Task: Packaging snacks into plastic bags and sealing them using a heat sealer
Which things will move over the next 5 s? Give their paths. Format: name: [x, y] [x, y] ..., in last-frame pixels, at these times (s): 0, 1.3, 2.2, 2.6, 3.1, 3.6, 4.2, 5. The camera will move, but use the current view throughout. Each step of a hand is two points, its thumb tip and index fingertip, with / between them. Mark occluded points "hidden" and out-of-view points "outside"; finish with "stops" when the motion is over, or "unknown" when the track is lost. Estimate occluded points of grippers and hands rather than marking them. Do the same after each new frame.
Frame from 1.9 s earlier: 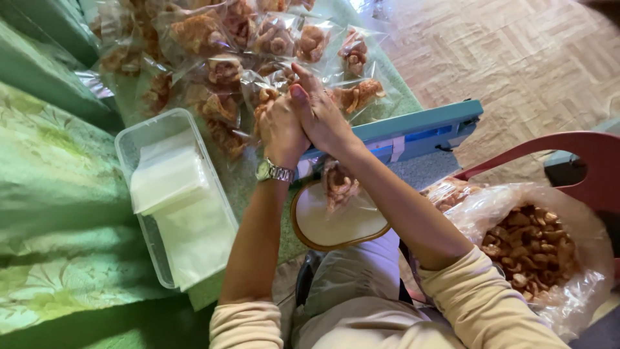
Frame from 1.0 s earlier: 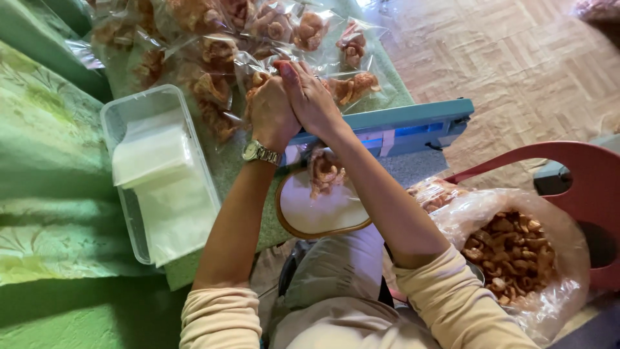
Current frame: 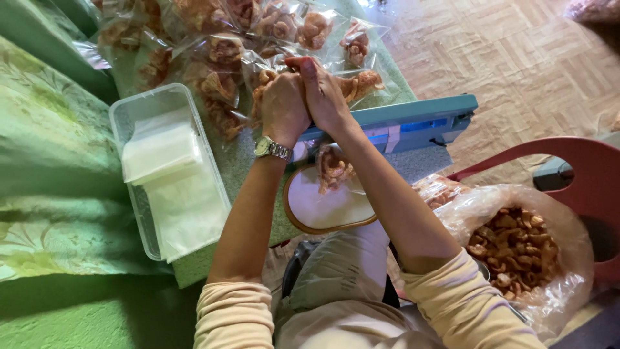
small clear snack bag: [334, 170] [334, 170] [320, 164] [311, 201] [306, 207] [278, 190] hidden hidden
left hand: [307, 83]/[304, 93] [301, 146]/[288, 137] [333, 182]/[313, 155] [318, 208]/[304, 185] [307, 212]/[302, 191] [279, 214]/[263, 156] [186, 190]/[140, 158] [162, 178]/[165, 179]
right hand: [308, 59]/[284, 62] [385, 105]/[368, 113] [335, 200]/[341, 151] [333, 227]/[338, 179] [337, 231]/[333, 185] [348, 235]/[344, 192] [358, 231]/[347, 205] [376, 233]/[366, 211]

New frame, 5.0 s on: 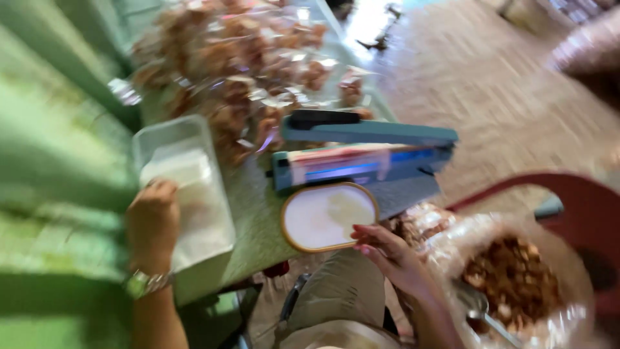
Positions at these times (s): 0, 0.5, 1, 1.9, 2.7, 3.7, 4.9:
small clear snack bag: hidden [201, 209] [405, 266] [434, 285] [414, 268] [421, 274] [424, 282]
metal scoop: [475, 304] [475, 304] [475, 304] [475, 304] [478, 280] [500, 288] [445, 297]
left hand: [172, 195]/[175, 196] [204, 207]/[216, 200] [401, 260]/[397, 256] [419, 283]/[418, 276] [409, 258]/[408, 257] [417, 276]/[417, 276] [421, 275]/[421, 273]
right hand: [364, 249]/[355, 229] [346, 255]/[346, 221] [416, 261]/[406, 255] [505, 293]/[507, 284] [493, 294]/[493, 294] [513, 303]/[516, 298] [456, 306]/[469, 295]

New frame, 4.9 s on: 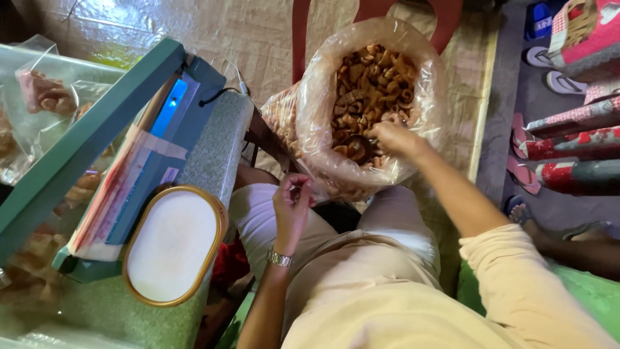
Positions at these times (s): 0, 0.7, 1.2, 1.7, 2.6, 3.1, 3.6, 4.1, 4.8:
small clear snack bag: [316, 184] [322, 187] [319, 148] [349, 112] [362, 122] [338, 117] [352, 139] [347, 155] [346, 121]
metal scoop: [362, 146] [358, 149] [372, 121] [386, 118] [391, 114] [358, 147] stops
left hand: [308, 183]/[308, 180] [314, 180]/[315, 176] [319, 140]/[320, 134] [351, 122]/[352, 116] [357, 121]/[356, 116] [325, 109]/[323, 105] [369, 172]/[328, 102] [368, 189]/[358, 134] [349, 149]/[322, 105]
right hand: [372, 145]/[373, 127] [377, 152]/[370, 145] [405, 128]/[400, 121] [420, 149]/[411, 140] [436, 123]/[435, 133] [376, 150]/[372, 133] [352, 132]/[361, 129] [384, 117]/[389, 108] [409, 123]/[390, 91]

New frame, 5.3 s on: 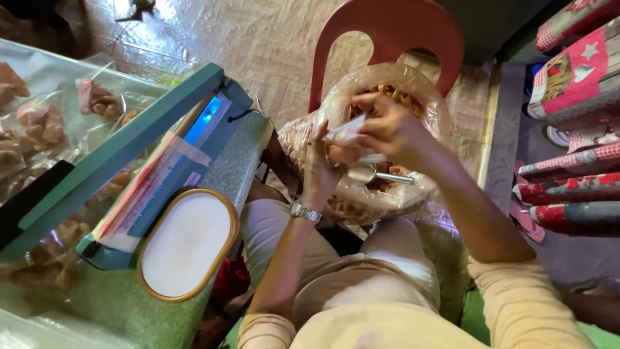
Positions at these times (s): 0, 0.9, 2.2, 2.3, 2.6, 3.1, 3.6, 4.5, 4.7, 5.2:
small clear snack bag: [347, 143] [292, 158] [340, 175] [339, 172] [337, 161] [351, 153] [345, 151] [182, 214] [156, 235] [132, 263]
fried snack piece: hidden hidden hidden hidden [388, 115] [392, 129] hidden hidden hidden hidden
left hand: [352, 161]/[330, 125] [271, 190]/[259, 132] [361, 191]/[326, 163] [359, 190]/[323, 162] [355, 180]/[324, 153] [368, 171]/[338, 142] [363, 171]/[320, 142] [208, 257]/[153, 208] [151, 261]/[140, 225] [129, 267]/[98, 246]
right hand: [364, 141]/[364, 132] [300, 193]/[320, 124] [386, 144]/[391, 144] [386, 143]/[391, 145] [406, 119]/[412, 114] [399, 134]/[403, 118] [399, 132]/[386, 95] [221, 216]/[182, 179] [178, 216]/[167, 215] [149, 236]/[127, 224]

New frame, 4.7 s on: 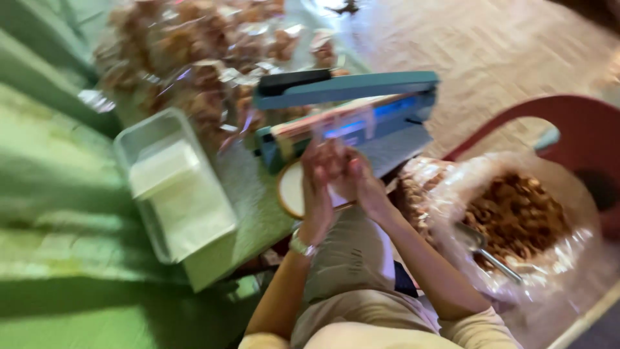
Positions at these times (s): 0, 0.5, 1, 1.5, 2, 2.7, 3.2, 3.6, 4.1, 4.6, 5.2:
small clear snack bag: [335, 155] [316, 161] [318, 151] [321, 165] [317, 152] [311, 147] [323, 157] stops
left hand: [325, 168]/[319, 142] [312, 161]/[307, 134] [316, 147]/[312, 146] [302, 137]/[287, 141] [296, 125]/[281, 123] [294, 119]/[303, 118] [292, 105]/[298, 112] [302, 109]/[309, 107] [297, 107]/[303, 107] [289, 94]/[285, 93] [282, 87]/[287, 90]
right hand: [355, 154]/[336, 149] [340, 151]/[330, 134] [333, 149]/[328, 142] [342, 130]/[347, 130] [332, 120]/[338, 121] [332, 113]/[332, 115] [258, 66]/[259, 40] [254, 78]/[255, 53] [258, 70]/[259, 51] [270, 65]/[260, 52] [286, 59]/[267, 63]

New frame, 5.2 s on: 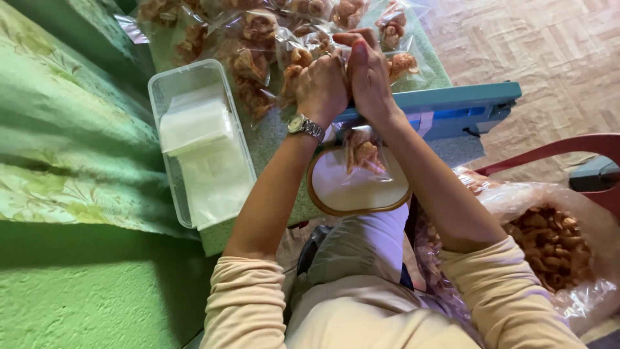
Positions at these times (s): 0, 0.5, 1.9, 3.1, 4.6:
small clear snack bag: [363, 155] [362, 151] [375, 164] [375, 183] [369, 189]
left hand: [339, 67]/[343, 70] [356, 67]/[342, 74] [344, 173]/[323, 140] [372, 203]/[351, 157] [291, 132]/[294, 134]
right hand: [364, 44]/[334, 38] [376, 155]/[374, 120] [378, 197]/[392, 156] [394, 193]/[409, 149] [375, 186]/[379, 154]

